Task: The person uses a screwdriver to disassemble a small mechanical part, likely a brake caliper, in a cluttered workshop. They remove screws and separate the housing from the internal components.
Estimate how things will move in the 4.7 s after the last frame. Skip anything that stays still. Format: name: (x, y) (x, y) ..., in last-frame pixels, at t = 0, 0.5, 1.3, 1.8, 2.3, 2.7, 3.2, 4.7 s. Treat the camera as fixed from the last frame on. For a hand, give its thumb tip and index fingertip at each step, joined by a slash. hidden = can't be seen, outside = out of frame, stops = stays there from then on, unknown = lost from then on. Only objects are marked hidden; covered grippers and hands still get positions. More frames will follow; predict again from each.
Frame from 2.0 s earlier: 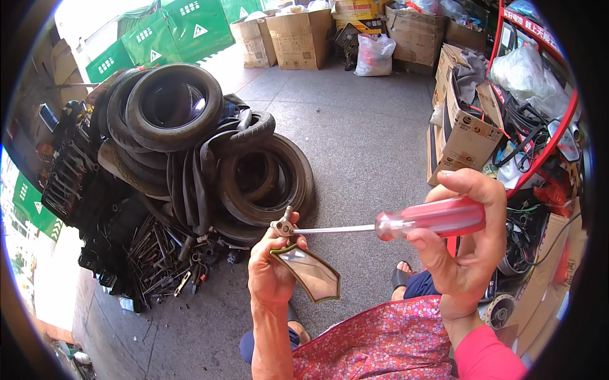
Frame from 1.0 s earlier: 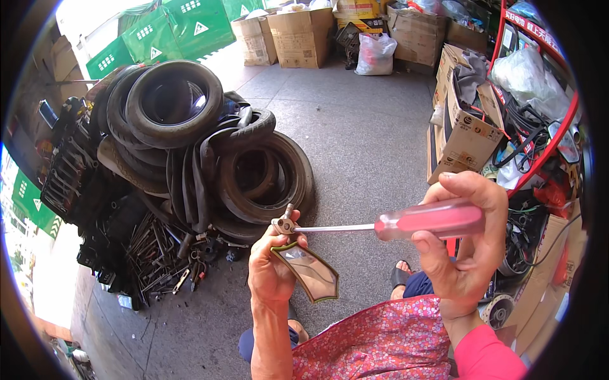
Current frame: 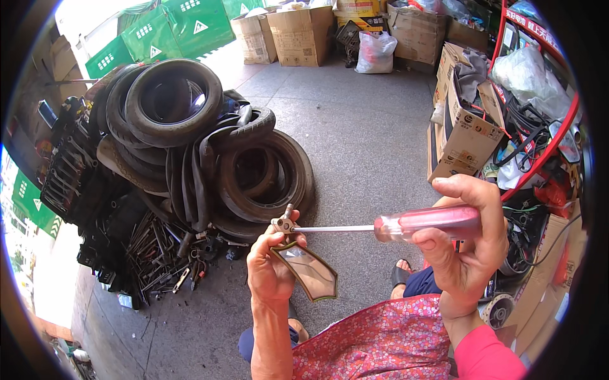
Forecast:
red-handled screwdriver: (388, 228) (395, 231) (390, 239) (389, 238) (390, 233) (395, 229) (419, 201) (392, 214)
green-rimmed rear-view mirror: (305, 269) (305, 267) (306, 269) (308, 267) (310, 268) (314, 268) (321, 259) (319, 257)
left hand: (276, 236)/(289, 212) (273, 234)/(289, 215) (276, 235)/(288, 217) (281, 234)/(292, 214) (283, 233)/(296, 212) (283, 231)/(300, 211) (293, 217)/(311, 211) (288, 212)/(302, 212)
right hand: (408, 250)/(444, 182) (399, 249)/(435, 188) (391, 258)/(436, 193) (387, 274)/(437, 192) (403, 244)/(455, 170) (413, 233)/(460, 160) (464, 188)/(470, 180) (421, 226)/(454, 155)

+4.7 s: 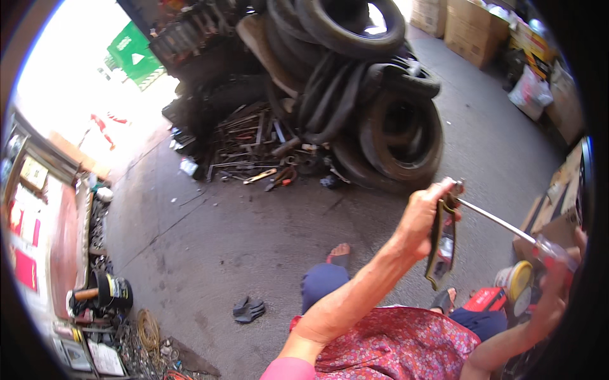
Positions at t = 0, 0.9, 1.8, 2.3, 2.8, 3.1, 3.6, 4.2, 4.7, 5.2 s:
green-rimmed rear-view mirror: (443, 237) (433, 241) (419, 231) (421, 237) (428, 246) stops
left hand: (448, 180)/(454, 188) (432, 177)/(449, 182) (416, 174)/(432, 179) (422, 179)/(431, 183) (430, 180)/(445, 189) (430, 179)/(447, 185) (428, 181)/(445, 186) stops

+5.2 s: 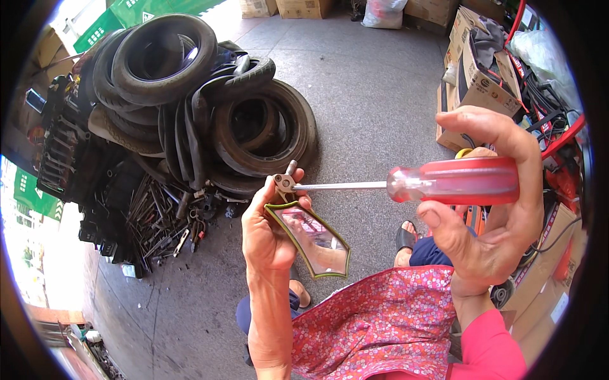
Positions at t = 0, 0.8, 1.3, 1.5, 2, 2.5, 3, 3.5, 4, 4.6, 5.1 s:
red-handled screwdriver: (402, 184) (410, 171) (413, 166) (407, 179) (406, 180) (446, 176) (409, 188) (399, 201) (414, 194) (401, 194) (404, 195)
green-rimmed rear-view mirror: (310, 237) (322, 228) (320, 226) (319, 229) (320, 229) (321, 230) (323, 236) stops
left hand: (267, 181)/(292, 170) (285, 171)/(303, 169) (283, 169)/(300, 167) (283, 173)/(300, 169) (283, 172)/(303, 170) (283, 170)/(306, 170) (283, 173)/(308, 169) (284, 174)/(309, 165) (293, 176)/(315, 171) (288, 172)/(308, 169) (295, 174)/(315, 174)

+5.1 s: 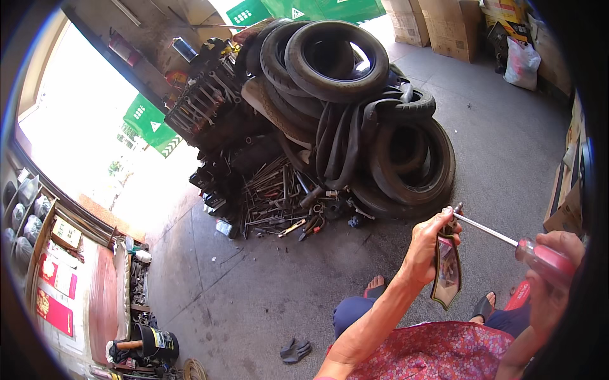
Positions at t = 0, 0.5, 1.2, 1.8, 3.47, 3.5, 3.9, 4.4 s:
red-handled screwdriver: (520, 246) (522, 244) (498, 282) hidden hidden hidden hidden hidden
green-rimmed rear-view mirror: (447, 268) (446, 268) (428, 232) (554, 278) (543, 306) stops
black brake master cylinder with silver lever: (338, 204) (338, 204) hidden hidden (347, 207) (342, 212) (340, 216) (428, 208)
left hand: (447, 210)/(458, 216) (451, 208)/(455, 219) (403, 193)/(419, 198) (404, 189)/(455, 188) (353, 212)/(348, 218) (349, 215)/(345, 221) (336, 231)/(341, 235) (411, 238)/(419, 237)
right hand: (529, 283)/(558, 234) (542, 281)/(570, 231) (455, 267)/(463, 257) (545, 297)/(550, 296) unknown

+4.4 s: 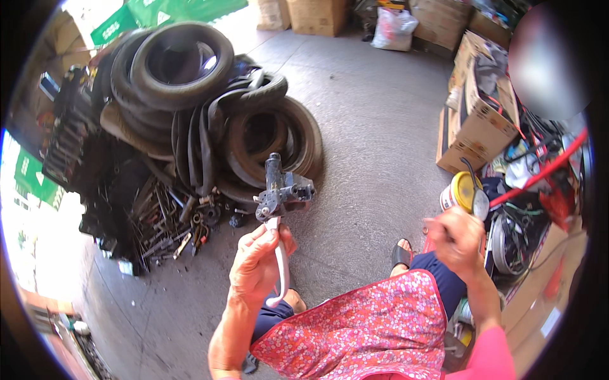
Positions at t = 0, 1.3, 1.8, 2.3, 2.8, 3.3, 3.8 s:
black brake master cylinder with silver lever: (279, 198) (328, 210) (307, 218) (314, 212) (315, 206) (309, 211) (304, 207)
left hand: (271, 233)/(281, 229) (338, 244)/(334, 241) (340, 247)/(343, 245) (340, 244)/(342, 243) (336, 238)/(338, 239) (333, 236)/(335, 232) (323, 233)/(326, 233)
right hand: (427, 228)/(439, 233) (325, 288)/(331, 278) (328, 296)/(328, 286) (326, 309)/(324, 298) (324, 309)/(333, 300) (322, 295)/(327, 285) (324, 293)/(333, 280)

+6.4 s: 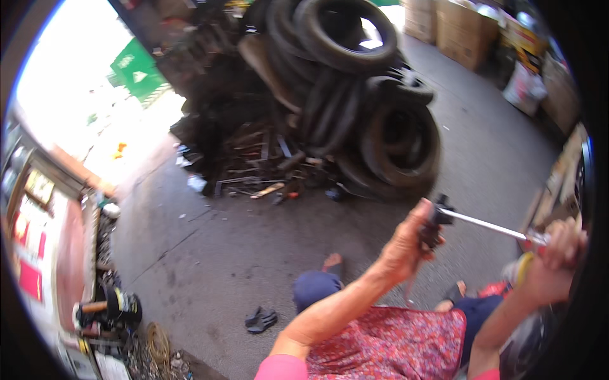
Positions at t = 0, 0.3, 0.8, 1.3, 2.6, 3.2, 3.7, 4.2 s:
red-handled screwdriver: (523, 237) (524, 250) (527, 290) (529, 286) (527, 286) (535, 288) (527, 279) (528, 286)
black brake master cylinder with silver lever: (435, 224) (425, 229) (427, 236) (430, 239) (421, 235) (399, 195) (443, 240) (441, 239)
left hand: (419, 202)/(436, 218) (397, 205)/(434, 222) (401, 210)/(437, 228) (407, 217)/(436, 234) (402, 216)/(430, 232) (376, 184)/(406, 182) (432, 234)/(444, 235) (448, 253)/(435, 231)

